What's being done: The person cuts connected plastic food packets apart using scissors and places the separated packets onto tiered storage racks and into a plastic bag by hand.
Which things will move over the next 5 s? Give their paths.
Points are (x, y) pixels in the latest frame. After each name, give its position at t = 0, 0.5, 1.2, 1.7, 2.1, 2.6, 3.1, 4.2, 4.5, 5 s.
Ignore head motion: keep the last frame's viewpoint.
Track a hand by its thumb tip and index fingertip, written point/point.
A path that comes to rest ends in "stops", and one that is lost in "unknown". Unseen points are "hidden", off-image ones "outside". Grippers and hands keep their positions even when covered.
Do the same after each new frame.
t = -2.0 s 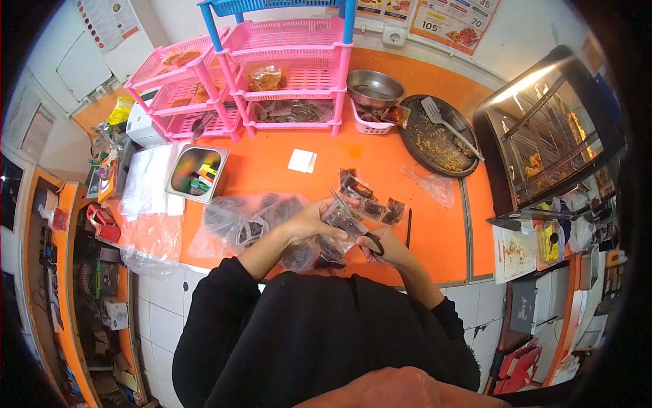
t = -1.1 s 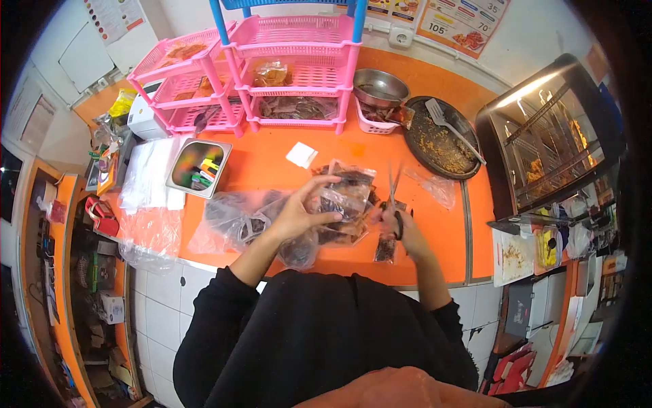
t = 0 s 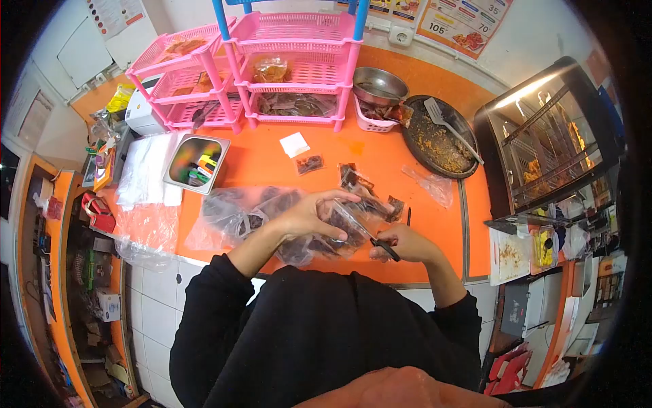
black-handled scissors: (371, 238) (362, 227) (375, 206) (377, 236) (368, 238) (359, 237) (352, 230) (371, 242) (367, 243) (358, 241)
strip of connected dark food packets: (344, 221) (341, 221) (346, 209) (329, 197) (330, 211) (333, 232) (332, 231) (334, 203) (334, 213) (341, 233)
left hand: (341, 238)/(356, 200) (337, 230)/(348, 195) (345, 217)/(348, 192) (320, 202)/(323, 173) (328, 216)/(334, 187) (341, 228)/(348, 199) (342, 226)/(351, 198) (326, 218)/(334, 182) (328, 225)/(339, 188) (340, 239)/(356, 202)
right hand: (370, 254)/(381, 257) (362, 242)/(368, 246) (353, 219)/(353, 210) (389, 252)/(390, 257) (377, 255)/(383, 257) (364, 250)/(374, 256) (358, 240)/(364, 249) (384, 259)/(385, 261) (377, 258)/(384, 261) (364, 253)/(368, 255)

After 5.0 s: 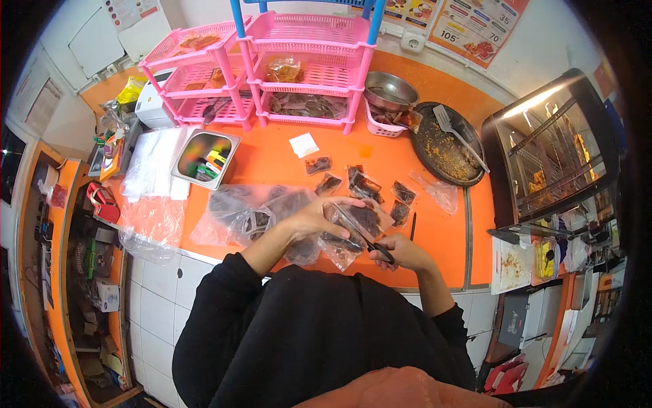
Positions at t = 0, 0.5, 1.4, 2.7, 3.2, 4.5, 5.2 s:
black-handled scissors: (367, 241) (375, 227) (432, 218) (440, 224) stops
strip of connected dark food packets: (348, 234) (352, 226) (354, 223) (356, 228) (355, 239) (290, 93) (299, 25)
small dark food packet: (399, 212) (399, 212) (399, 212) (405, 222) (390, 245) (329, 24) (328, 29)
small dark food packet: (403, 192) (403, 192) (403, 192) (415, 213) hidden hidden hidden
left hand: (347, 239)/(364, 204) (354, 225)/(364, 203) (342, 232)/(362, 210) (345, 236)/(362, 204) (351, 250)/(355, 221) (291, 86)/(288, 73) (296, 10)/(285, 7)
right hand: (369, 255)/(373, 257) (374, 246)/(373, 250) (422, 224)/(429, 222) (406, 225)/(410, 208) (383, 254)/(399, 246) (326, 26)/(338, 20) (337, 32)/(346, 18)

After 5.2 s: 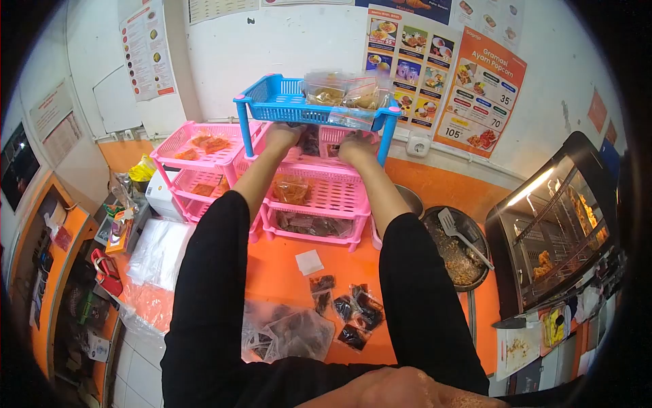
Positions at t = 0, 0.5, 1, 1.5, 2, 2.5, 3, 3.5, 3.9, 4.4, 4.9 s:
strip of connected dark food packets: (308, 140) (336, 146) (338, 145) (339, 139) (335, 138) (340, 138) (350, 145) (348, 144) (341, 146) (349, 146) (350, 148)
left hand: (305, 124)/(294, 117) (352, 123)/(345, 112) (332, 145)/(325, 135) (339, 159)/(334, 137) (341, 153)/(335, 137) (340, 158)/(335, 140) (359, 125)/(354, 112) (346, 124)/(340, 116) (329, 136)/(325, 138) (341, 140)/(334, 139) (348, 132)/(344, 119)
right hand: (344, 152)/(354, 133) (343, 146)/(360, 133) (349, 147)/(360, 137) (347, 144)/(356, 133) (340, 134)/(345, 122) (339, 138)/(351, 123) (341, 249)/(336, 236) (351, 260)/(348, 249) (345, 259)/(343, 248) (342, 250)/(342, 238) (345, 190)/(343, 179)

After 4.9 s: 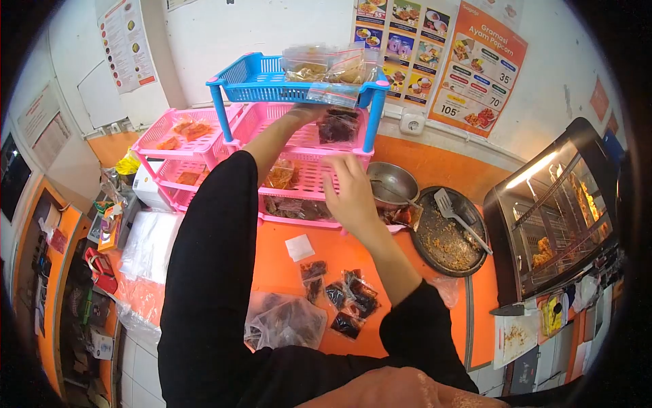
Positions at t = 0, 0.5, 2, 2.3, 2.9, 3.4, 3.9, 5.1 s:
small dark food packet: (313, 269) (313, 269) (309, 173) (322, 123) (307, 126) (309, 118) (306, 113) (293, 134)
small dark food packet: (336, 295) (336, 295) (336, 293) (333, 290) (320, 144) (316, 139) (316, 138) (327, 130)
left hand: (336, 110)/(331, 97) (313, 104)/(316, 96) (312, 191)/(304, 165) (321, 137)/(319, 116) (313, 144)/(327, 135) (302, 143)/(322, 122) (326, 133)/(326, 123) (294, 151)/(294, 133)
right hand: (329, 174)/(326, 162) (318, 135)/(321, 134) (331, 299)/(343, 278) (331, 294)/(334, 282) (329, 145)/(330, 131) (324, 144)/(328, 131) (323, 144)/(327, 132) (336, 130)/(337, 123)

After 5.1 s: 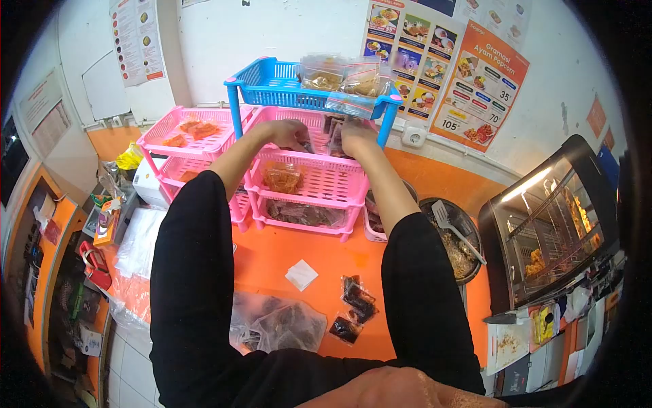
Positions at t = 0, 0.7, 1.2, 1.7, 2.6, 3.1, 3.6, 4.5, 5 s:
small dark food packet: (302, 140) (324, 129) (330, 126) (328, 128) (304, 145) (300, 143) (305, 144) hidden hidden
left hand: (303, 157)/(303, 139) (325, 145)/(326, 128) (334, 124)/(339, 119) (338, 156)/(332, 135) (297, 143)/(295, 139) (288, 146)/(288, 141) (300, 143)/(300, 142) (317, 128)/(315, 125) (335, 122)/(339, 125)
right hand: (346, 138)/(346, 133) (339, 131)/(348, 121) (344, 121)/(346, 109) (344, 110)/(348, 109) (342, 155)/(346, 147) (345, 130)/(348, 122) (347, 118)/(350, 111) (344, 143)/(343, 133) (347, 147)/(351, 124)

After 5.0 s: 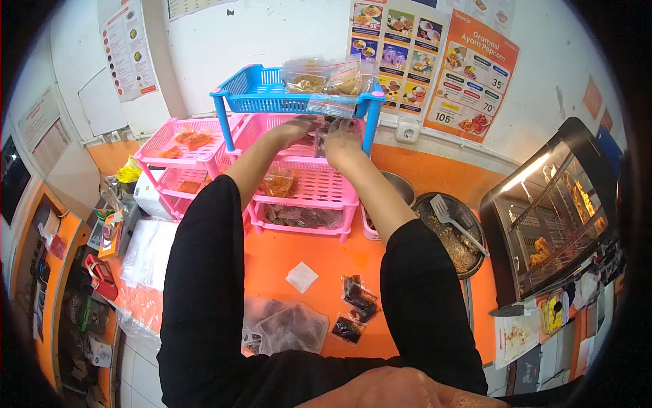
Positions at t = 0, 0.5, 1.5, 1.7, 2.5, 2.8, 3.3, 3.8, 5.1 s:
large clear plastic bag of packets: (284, 328) (284, 328) (284, 328) (284, 328) (284, 328) (284, 328) (284, 328) (264, 331) (271, 348)
small dark food packet: (357, 292) (357, 292) (383, 291) (364, 283) (335, 143) stops
small dark food packet: hidden hidden (368, 315) (368, 315) (368, 315) (367, 315) (350, 323) (363, 323) (363, 323)
left hand: (323, 123)/(328, 126) (324, 129)/(324, 117) (352, 296)/(354, 283) (364, 270)/(366, 272) (325, 146)/(319, 126) (324, 151)/(320, 127) (267, 297)/(266, 286) (256, 341)/(255, 328) (257, 341)/(229, 326)
right hand: (336, 147)/(339, 124) (338, 203)/(343, 177) (386, 295)/(387, 289) (371, 285)/(375, 278) (379, 294)/(375, 288) (357, 323)/(372, 299) (335, 328)/(338, 310) (277, 342)/(270, 330) (259, 346)/(259, 340)

